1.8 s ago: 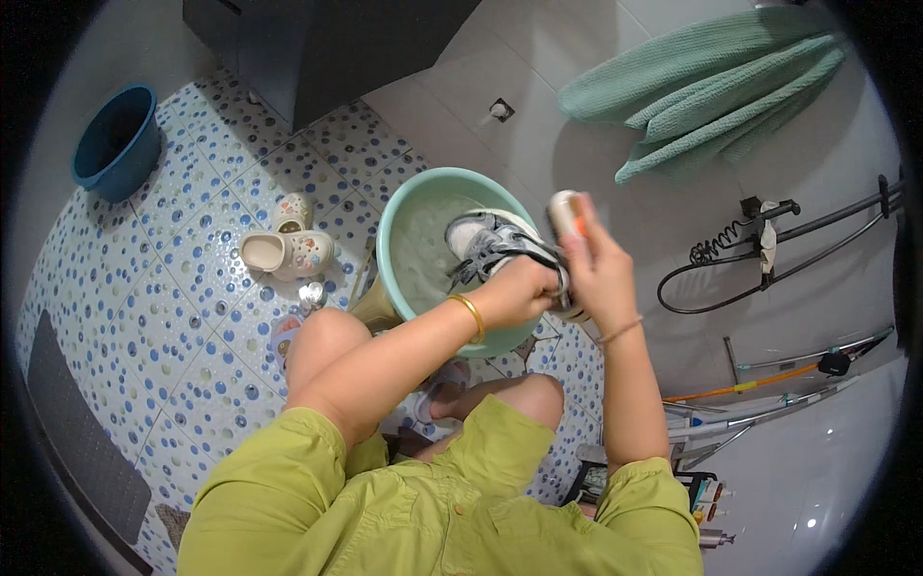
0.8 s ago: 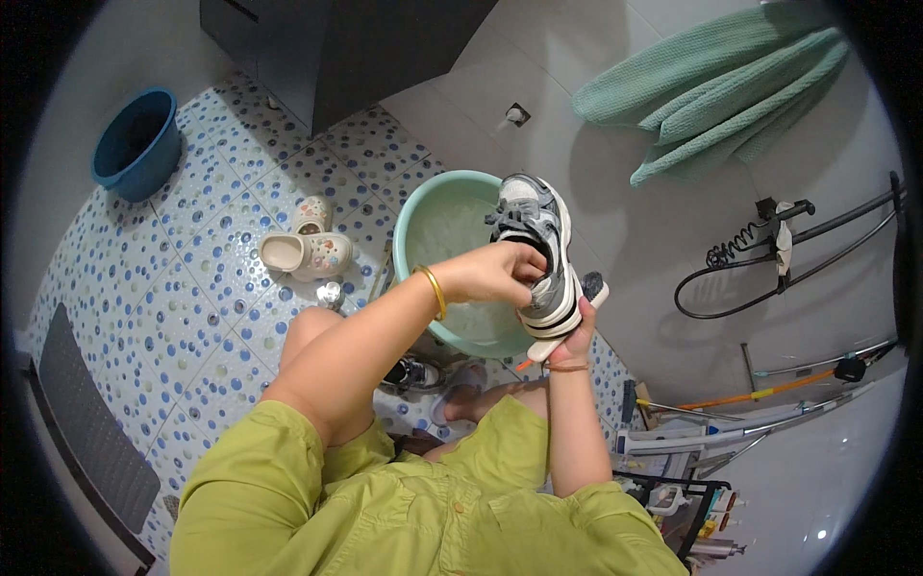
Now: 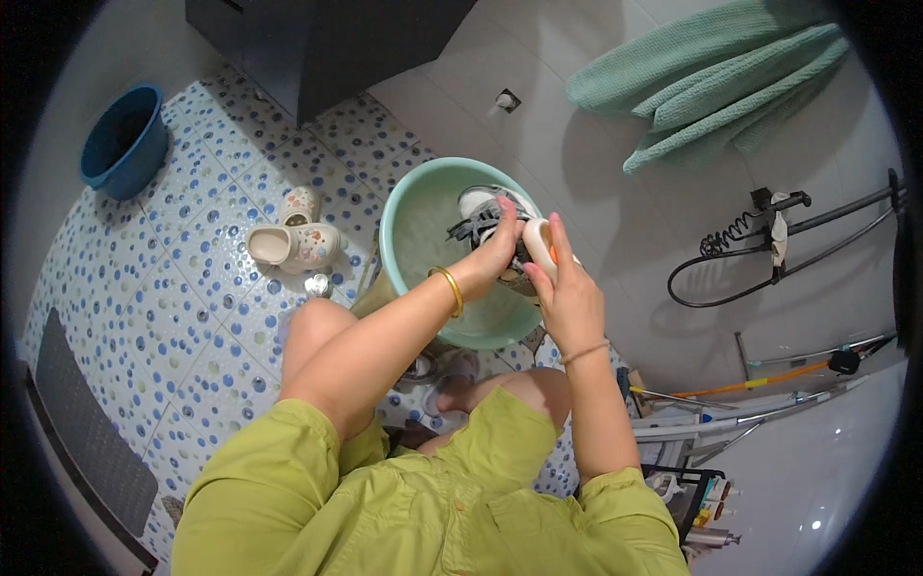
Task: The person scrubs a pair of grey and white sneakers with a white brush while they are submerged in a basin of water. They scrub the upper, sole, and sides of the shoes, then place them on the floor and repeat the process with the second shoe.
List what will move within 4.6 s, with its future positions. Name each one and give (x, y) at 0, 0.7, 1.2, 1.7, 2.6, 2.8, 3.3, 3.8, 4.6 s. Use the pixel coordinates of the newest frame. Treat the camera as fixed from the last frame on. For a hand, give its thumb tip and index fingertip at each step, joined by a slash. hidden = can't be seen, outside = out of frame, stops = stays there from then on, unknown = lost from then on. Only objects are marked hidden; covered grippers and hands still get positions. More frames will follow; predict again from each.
grey and white sneaker: (498, 230) (509, 235) (516, 232) (500, 240) (519, 228) (521, 219) (505, 230) (499, 221) (503, 232)
white and orange scrub brush: (542, 248) (556, 243) (553, 233) (563, 238) (556, 253) (558, 249) (544, 253) (505, 251) (527, 239)
left hand: (505, 197)/(548, 238) (503, 183)/(564, 225) (499, 181)/(553, 212) (543, 221)/(548, 264) (511, 229)/(493, 259) (487, 185)/(517, 205) (481, 187)/(514, 198) (467, 201)/(502, 209) (492, 208)/(519, 225)
right hand: (525, 272)/(557, 219) (542, 259)/(580, 214) (546, 258)/(573, 210) (561, 252)/(582, 211) (549, 268)/(518, 242) (542, 266)/(527, 230) (523, 266)/(564, 235) (495, 272)/(522, 237) (516, 255)/(545, 224)

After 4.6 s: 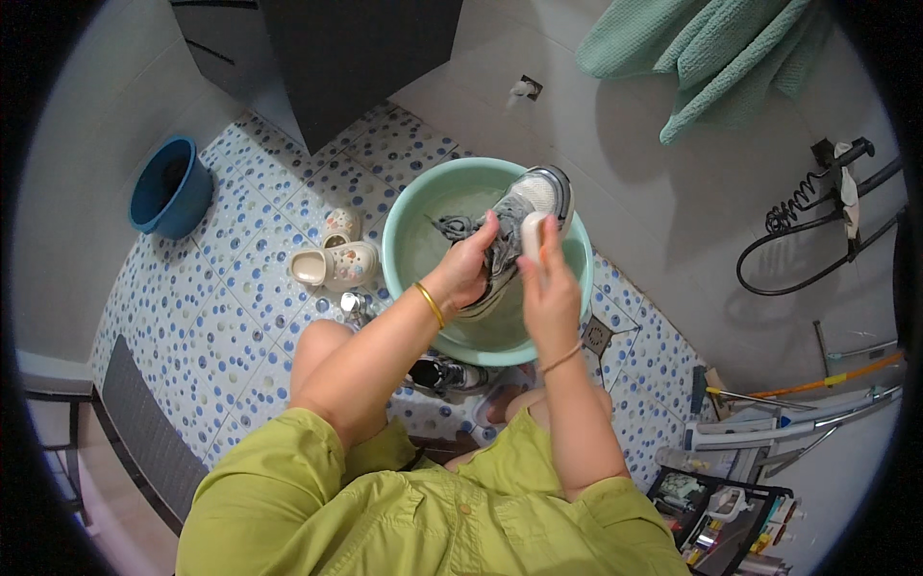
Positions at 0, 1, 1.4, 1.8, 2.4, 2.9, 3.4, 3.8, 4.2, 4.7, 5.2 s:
grey and white sneaker: (512, 233) (534, 233) (514, 245) (496, 243) (496, 241) (485, 238) (488, 262) (487, 254) (532, 234) hidden hidden
white and orange scrub brush: (535, 239) (641, 261) (623, 250) (561, 227) (594, 233) (551, 258) (575, 233) (596, 233) (622, 256) (555, 215) (540, 241)
left hand: (492, 208)/(533, 222) (499, 248)/(512, 223) (515, 238)/(534, 230) (532, 248)/(537, 231) (537, 251)/(542, 235) (527, 251)/(527, 232) (551, 273)/(559, 249) (541, 263)/(542, 244) (543, 259)/(550, 216) unknown
right hand: (525, 258)/(555, 218) (600, 248)/(663, 233) (596, 248)/(646, 224) (549, 243)/(578, 205) (580, 238)/(608, 213) (542, 274)/(566, 229) (564, 247)/(591, 216) (593, 239)/(622, 217) (621, 247)/(647, 234) (545, 226)/(575, 196) (531, 259)/(555, 221)

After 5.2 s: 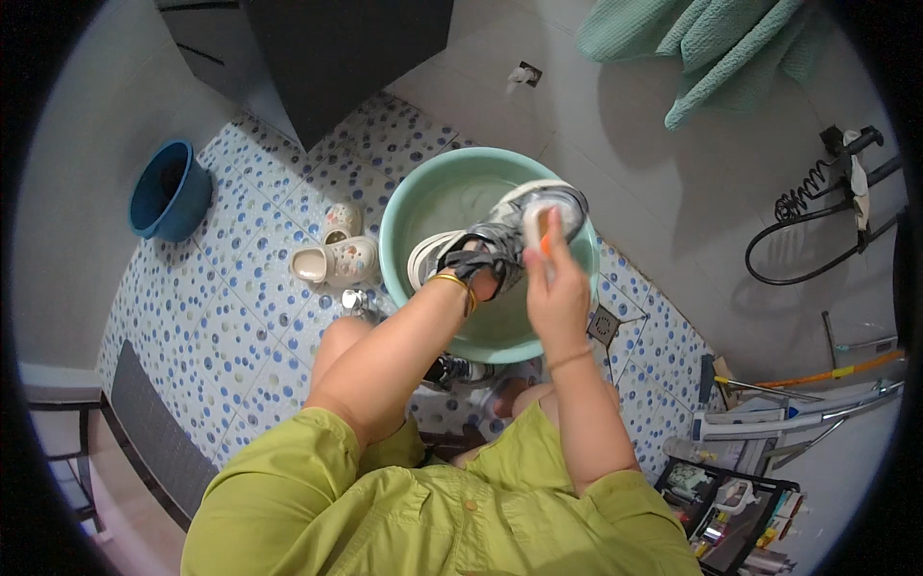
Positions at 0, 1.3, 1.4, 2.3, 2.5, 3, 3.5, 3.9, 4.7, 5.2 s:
grey and white sneaker: hidden (497, 204) (497, 216) hidden hidden (488, 239) (490, 248) (474, 242) (469, 241) (479, 248)
white and orange scrub brush: (539, 233) (514, 262) (540, 222) (562, 230) (543, 258) (597, 234) (510, 298) (497, 289) (506, 280) (594, 227)
right hand: (531, 252)/(555, 211) (509, 284)/(535, 239) (530, 240)/(558, 204) (546, 249)/(573, 210) (533, 280)/(561, 230) (587, 243)/(617, 212) (517, 330)/(509, 272) (505, 323)/(497, 267) (512, 309)/(518, 251) (580, 237)/(610, 210)

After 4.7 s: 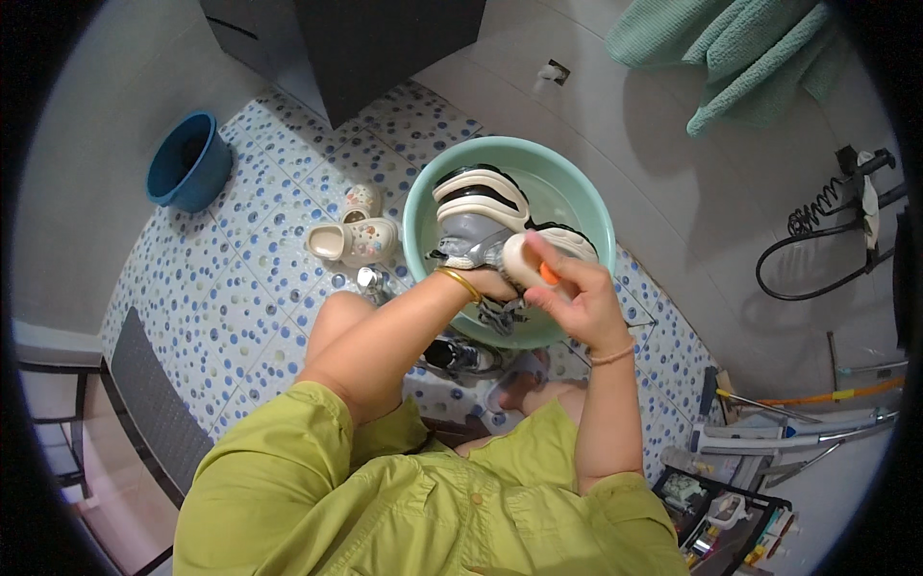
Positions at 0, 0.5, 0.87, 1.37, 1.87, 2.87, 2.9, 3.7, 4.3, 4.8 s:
grey and white sneaker: (493, 228) (502, 235) (505, 224) (541, 222) (534, 238) (524, 194) (522, 193) (511, 206) (509, 211) (508, 216)
white and orange scrub brush: (529, 264) (615, 223) (632, 223) (621, 249) (622, 233) (530, 265) (526, 265) (552, 228) (565, 256) (583, 212)
left hand: (530, 303)/(549, 269) (547, 261)/(551, 233) (532, 242)/(538, 220) (526, 244)/(539, 231) (508, 272)/(528, 258) (497, 179)/(524, 169) (494, 179)/(521, 168) (510, 181)/(533, 189) (530, 189)/(577, 199) (538, 193)/(588, 204)
right hand: (533, 293)/(543, 236) (601, 231)/(631, 208) (617, 225)/(650, 210) (606, 220)/(624, 215) (610, 206)/(622, 208) (512, 278)/(552, 231) (511, 279)/(549, 232) (539, 244)/(575, 195) (553, 275)/(587, 230) (566, 235)/(601, 190)

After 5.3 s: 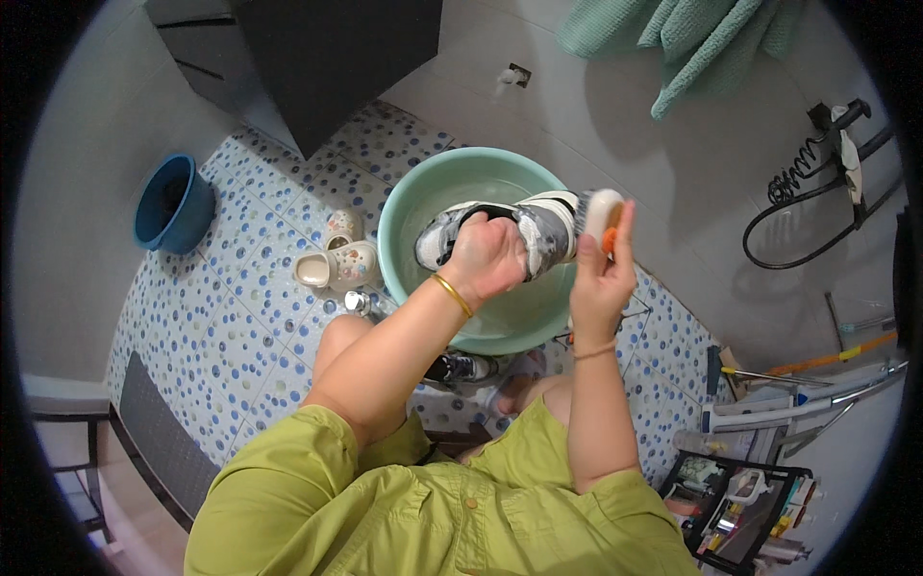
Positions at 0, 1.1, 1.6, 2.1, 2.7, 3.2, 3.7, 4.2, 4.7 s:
grey and white sneaker: (505, 230) (500, 211) (505, 215) (519, 213) (515, 227) (464, 215) (466, 211) (468, 217) (481, 206)
white and orange scrub brush: (600, 225) (587, 227) (521, 240) (627, 243) (587, 229) (519, 208) (505, 228) (545, 225) (507, 231)
left hand: (502, 197)/(559, 207) (472, 187)/(521, 179) (479, 190)/(530, 198) (468, 192)/(519, 188) (510, 264)/(525, 231) (483, 240)/(495, 227) (465, 214)/(491, 211) (463, 205)/(496, 197) (435, 182)/(468, 168)
right hand: (584, 233)/(630, 203) (565, 233)/(616, 201) (513, 263)/(536, 212) (630, 226)/(648, 215) (572, 219)/(602, 195) (504, 232)/(543, 181) (500, 247)/(525, 200) (538, 234)/(561, 201) (497, 253)/(529, 205)

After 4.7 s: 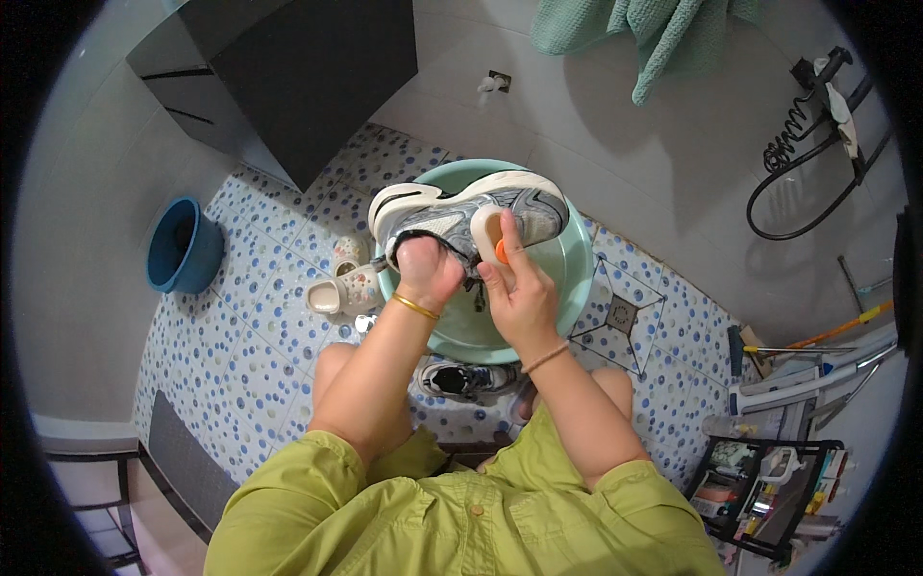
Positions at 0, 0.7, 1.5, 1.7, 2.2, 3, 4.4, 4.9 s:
grey and white sneaker: (467, 219) (451, 211) (453, 212) (464, 211) (449, 210) (441, 204) (488, 230) (464, 224)
white and orange scrub brush: (492, 242) (584, 210) (487, 242) (496, 240) (457, 270) (504, 223) (579, 230) (503, 231)
left hand: (419, 202)/(450, 184) (406, 186)/(448, 172) (465, 256)/(477, 248) (473, 238)/(492, 242) (488, 236)/(505, 233) (467, 239)/(478, 221) (457, 221)/(482, 211) (454, 212)/(486, 202)
right hand: (485, 265)/(509, 213) (580, 220)/(610, 183) (480, 272)/(504, 211) (486, 268)/(510, 208) (459, 300)/(454, 239) (491, 244)/(519, 202) (592, 198)/(587, 183) (486, 242)/(500, 192)

